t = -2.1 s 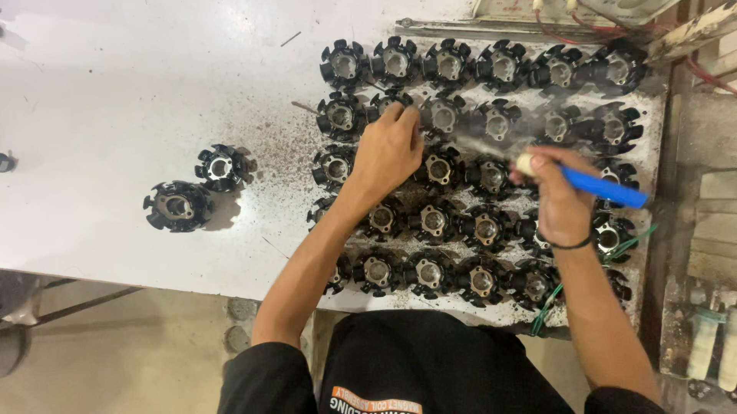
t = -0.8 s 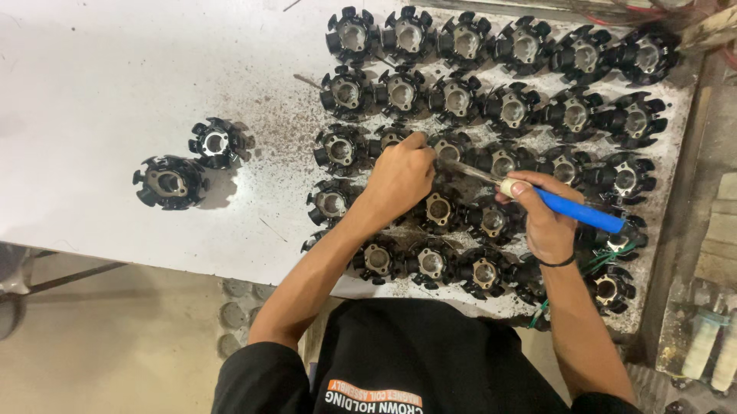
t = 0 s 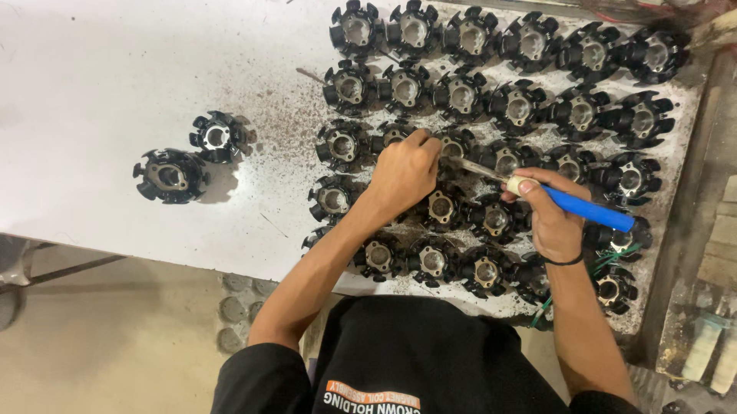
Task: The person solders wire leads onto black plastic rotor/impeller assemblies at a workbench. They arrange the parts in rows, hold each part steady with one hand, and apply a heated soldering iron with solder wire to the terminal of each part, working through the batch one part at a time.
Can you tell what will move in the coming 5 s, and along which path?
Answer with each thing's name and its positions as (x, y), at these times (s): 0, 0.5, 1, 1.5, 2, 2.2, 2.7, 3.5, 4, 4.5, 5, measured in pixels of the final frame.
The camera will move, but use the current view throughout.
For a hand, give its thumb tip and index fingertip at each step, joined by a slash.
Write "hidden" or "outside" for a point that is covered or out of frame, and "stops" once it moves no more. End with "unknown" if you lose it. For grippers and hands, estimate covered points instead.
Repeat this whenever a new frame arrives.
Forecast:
blue-handled soldering iron: (541, 193) (527, 267) (526, 263) (526, 266) (525, 266) (540, 263) (522, 330) (524, 321) (523, 325) (522, 322) (605, 333)
left hand: (433, 156)/(435, 151) (413, 210)/(422, 202) (422, 225)/(426, 218) (417, 224)/(425, 212) (420, 218)/(427, 208) (422, 214)/(427, 205) (409, 281)/(416, 265) (413, 289)/(421, 272) (411, 289)/(418, 270) (410, 282)/(417, 268) (412, 268)/(430, 249)
right hand: (528, 184)/(520, 173) (511, 254)/(508, 240) (512, 252)/(506, 239) (512, 256)/(508, 243) (514, 255)/(508, 242) (529, 253)/(524, 238) (503, 318)/(500, 300) (507, 309)/(499, 298) (507, 314)/(501, 299) (506, 310)/(500, 297) (598, 324)/(586, 310)

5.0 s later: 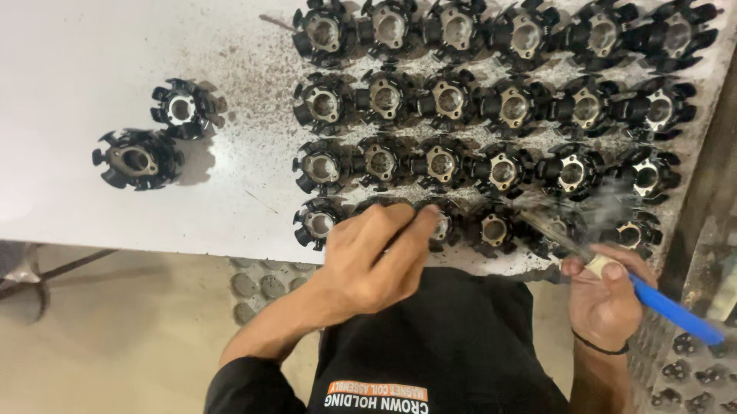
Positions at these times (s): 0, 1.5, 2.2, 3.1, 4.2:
blue-handled soldering iron: (625, 282) (587, 300) (608, 291) (580, 241) (564, 231)
left hand: (410, 234)/(428, 212) (456, 260)/(468, 237) (461, 250)/(476, 234) (463, 185)/(477, 176) (464, 174)/(477, 166)
right hand: (617, 272)/(603, 259) (561, 282)/(556, 273) (586, 278)/(579, 269) (565, 227)/(558, 216) (551, 216)/(549, 203)

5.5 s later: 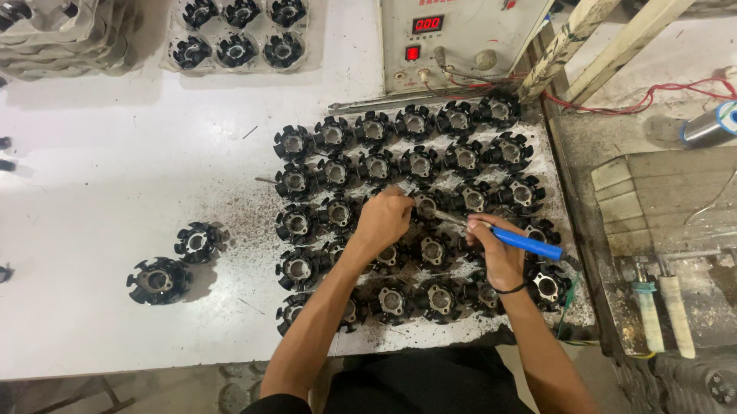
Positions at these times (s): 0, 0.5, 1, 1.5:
blue-handled soldering iron: (493, 232) (495, 230) (492, 233) (488, 183)
left hand: (407, 208)/(413, 204) (410, 207)/(410, 208) (408, 207)/(411, 204) (410, 125)/(421, 108)
right hand: (474, 223)/(470, 216) (478, 219)/(475, 214) (474, 223)/(471, 216) (471, 175)/(469, 170)

